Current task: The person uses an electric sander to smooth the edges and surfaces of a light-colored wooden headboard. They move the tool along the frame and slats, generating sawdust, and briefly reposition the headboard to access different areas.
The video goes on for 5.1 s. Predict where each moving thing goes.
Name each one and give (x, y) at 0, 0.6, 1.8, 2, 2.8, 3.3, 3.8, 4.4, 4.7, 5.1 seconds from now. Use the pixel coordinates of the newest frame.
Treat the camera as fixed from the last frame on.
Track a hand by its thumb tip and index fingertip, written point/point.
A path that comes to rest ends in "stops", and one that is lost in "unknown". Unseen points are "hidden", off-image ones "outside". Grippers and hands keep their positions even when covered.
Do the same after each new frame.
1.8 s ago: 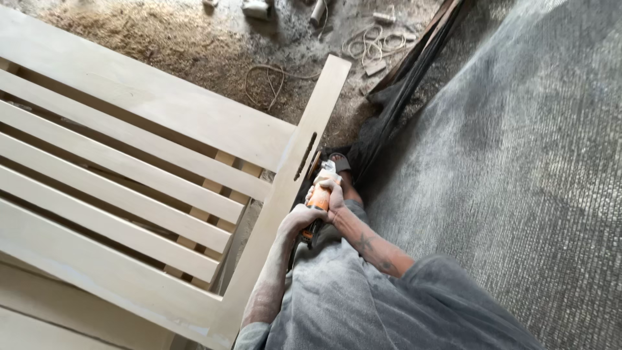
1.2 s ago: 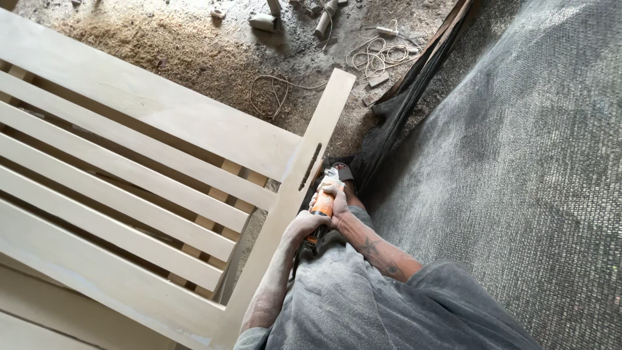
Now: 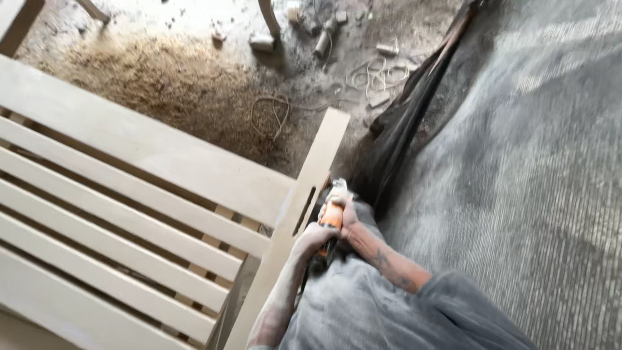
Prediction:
orange electric sander: (332, 214) (344, 185) (343, 192) (339, 201) (357, 151) (339, 197) (341, 188) (358, 148) (352, 164) (335, 212)
left hand: (341, 234)/(333, 231) (351, 204)/(346, 205) (352, 210)/(345, 212) (348, 221)/(341, 223) (366, 168)/(359, 171) (348, 216)/(340, 216) (350, 206)/(343, 208) (368, 164)/(360, 167) (361, 182)/(352, 184) (342, 230)/(334, 229)
right hand: (334, 200)/(328, 201) (343, 172)/(339, 174) (342, 177)/(337, 182) (339, 186)/(334, 189) (357, 138)/(351, 141) (339, 182)/(333, 186) (342, 175)/(335, 179) (358, 136)/(351, 141) (351, 152)/(345, 155) (335, 196)/(329, 198)

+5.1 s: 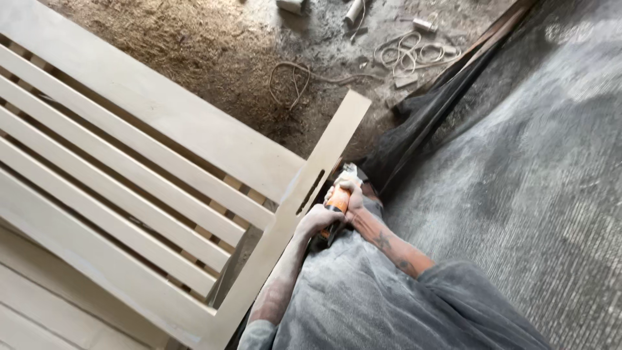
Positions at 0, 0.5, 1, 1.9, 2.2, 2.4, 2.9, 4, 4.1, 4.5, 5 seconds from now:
orange electric sander: (339, 198) (351, 171) (369, 140) (330, 205) (343, 181) (357, 159) (365, 147) (345, 179) (355, 162) (368, 141) (335, 198)
left hand: (343, 218)/(335, 214) (355, 194)/(348, 193) (376, 160)/(367, 160) (334, 228)/(325, 226) (348, 202)/(341, 201) (362, 179)/(354, 180) (369, 168)/(362, 169) (349, 201)/(342, 200) (359, 183)/(351, 185) (373, 160)/(364, 162) (337, 221)/(331, 218)
right hand: (341, 182)/(335, 183) (353, 159)/(347, 160) (371, 126)/(363, 130) (333, 191)/(326, 193) (347, 167)/(340, 169) (359, 146)/(351, 148) (367, 133)/(359, 137) (347, 165)/(341, 167) (357, 149)/(350, 152) (370, 125)/(363, 127) (337, 182)/(331, 184)

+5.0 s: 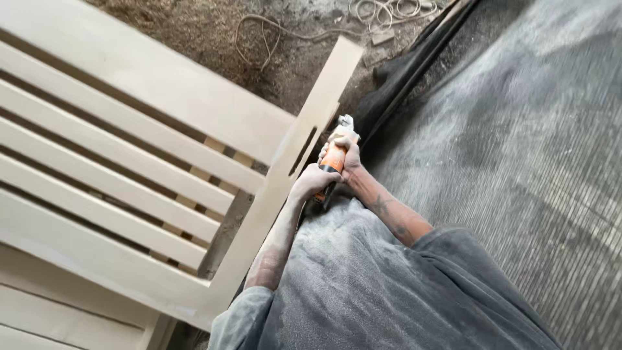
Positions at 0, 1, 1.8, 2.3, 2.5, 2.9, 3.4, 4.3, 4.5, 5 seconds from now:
orange electric sander: (334, 157) (334, 149) (306, 215) (294, 236) (304, 219) (306, 213) (279, 258) (297, 230) (301, 223) (283, 254)
left hand: (338, 180)/(330, 178) (343, 171)/(333, 165) (308, 241)/(303, 236) (298, 263)/(293, 259) (309, 243)/(305, 237) (312, 238)/(306, 236) (284, 284)/(279, 280) (302, 256)/(299, 250) (306, 249)/(301, 243) (285, 282)/(281, 275)
right hand: (335, 140)/(329, 142) (338, 133)/(331, 129) (308, 200)/(304, 197) (294, 220)/(290, 220) (305, 201)/(302, 200) (306, 197)/(301, 198) (281, 242)/(278, 239) (298, 214)/(294, 212) (301, 207)/(298, 205) (284, 240)/(280, 237)

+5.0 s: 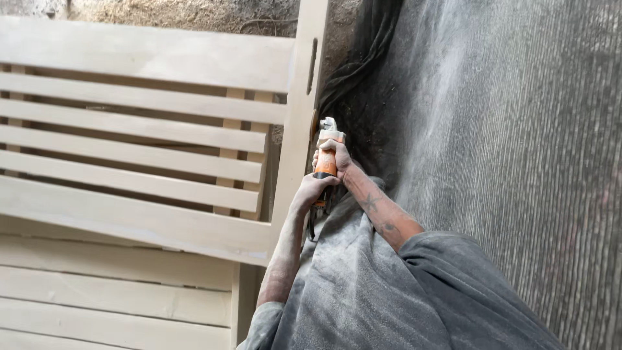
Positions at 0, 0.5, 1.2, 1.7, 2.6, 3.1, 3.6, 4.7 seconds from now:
orange electric sander: (327, 160) (317, 228) (326, 173) (322, 190) (311, 245) (318, 201) (324, 169) (309, 267)
left hand: (337, 181)/(332, 182) (327, 251)/(324, 246) (336, 195)/(331, 194) (332, 212)/(328, 211) (319, 270)/(316, 267) (327, 223)/(322, 222) (334, 189)/(330, 188) (318, 294)/(315, 288)
right hand: (323, 148)/(320, 149) (314, 211)/(311, 207) (322, 159)/(319, 160) (319, 177)/(315, 178) (308, 231)/(306, 230) (315, 187)/(312, 189) (320, 156)/(317, 159) (306, 254)/(301, 256)

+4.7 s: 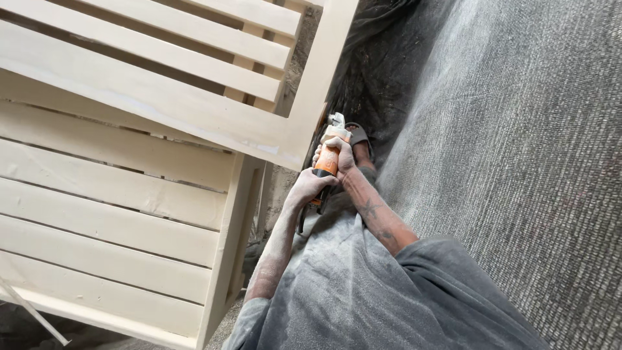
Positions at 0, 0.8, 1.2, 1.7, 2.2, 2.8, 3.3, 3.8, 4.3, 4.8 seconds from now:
orange electric sander: (328, 157) (330, 176) (322, 185) (322, 188) (318, 197) (320, 183) (316, 200) (321, 184) (319, 188) (317, 198)
left hand: (336, 182)/(331, 181) (339, 200)/(333, 196) (331, 208)/(325, 205) (330, 213)/(324, 210) (327, 219)/(320, 214) (330, 207)/(325, 205) (325, 220)/(320, 217) (330, 204)/(325, 201) (328, 215)/(323, 212) (326, 221)/(319, 218)
right hand: (328, 144)/(321, 147) (330, 161)/(324, 163) (322, 169)/(316, 171) (320, 173)/(315, 177) (316, 182)/(310, 185) (320, 168)/(315, 171) (316, 184)/(311, 183) (321, 167)/(316, 168) (317, 174)/(312, 177) (316, 182)/(311, 185)

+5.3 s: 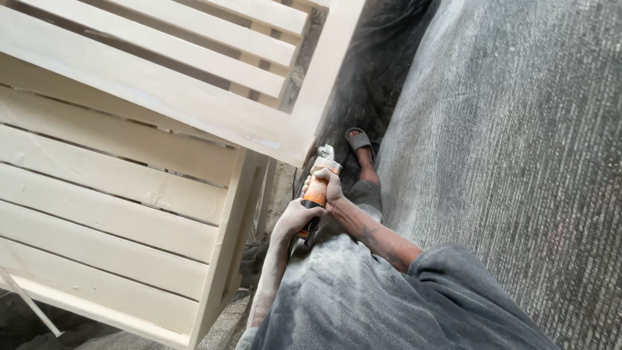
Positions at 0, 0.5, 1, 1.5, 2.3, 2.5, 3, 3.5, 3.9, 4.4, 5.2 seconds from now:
orange electric sander: (316, 190) (321, 180) (332, 154) (320, 181) (318, 177) (323, 162) (322, 167) (314, 187) (311, 197) (315, 188) (333, 137)
left hand: (323, 213)/(318, 214) (328, 201)/(324, 200) (338, 179)/(333, 179) (328, 203)/(324, 202) (325, 198)/(320, 199) (330, 184)/(326, 183) (329, 189)/(324, 188) (320, 210)/(316, 208) (317, 220)/(313, 217) (322, 211)/(317, 209) (341, 157)/(335, 157)
right hand: (315, 175)/(311, 177) (321, 164)/(316, 166) (332, 140)/(326, 143) (320, 165)/(315, 166) (319, 162)/(314, 163) (324, 146)/(318, 150) (321, 151)/(316, 155) (313, 172)/(308, 177) (310, 182)/(306, 185) (314, 173)/(309, 177) (333, 122)/(327, 127)

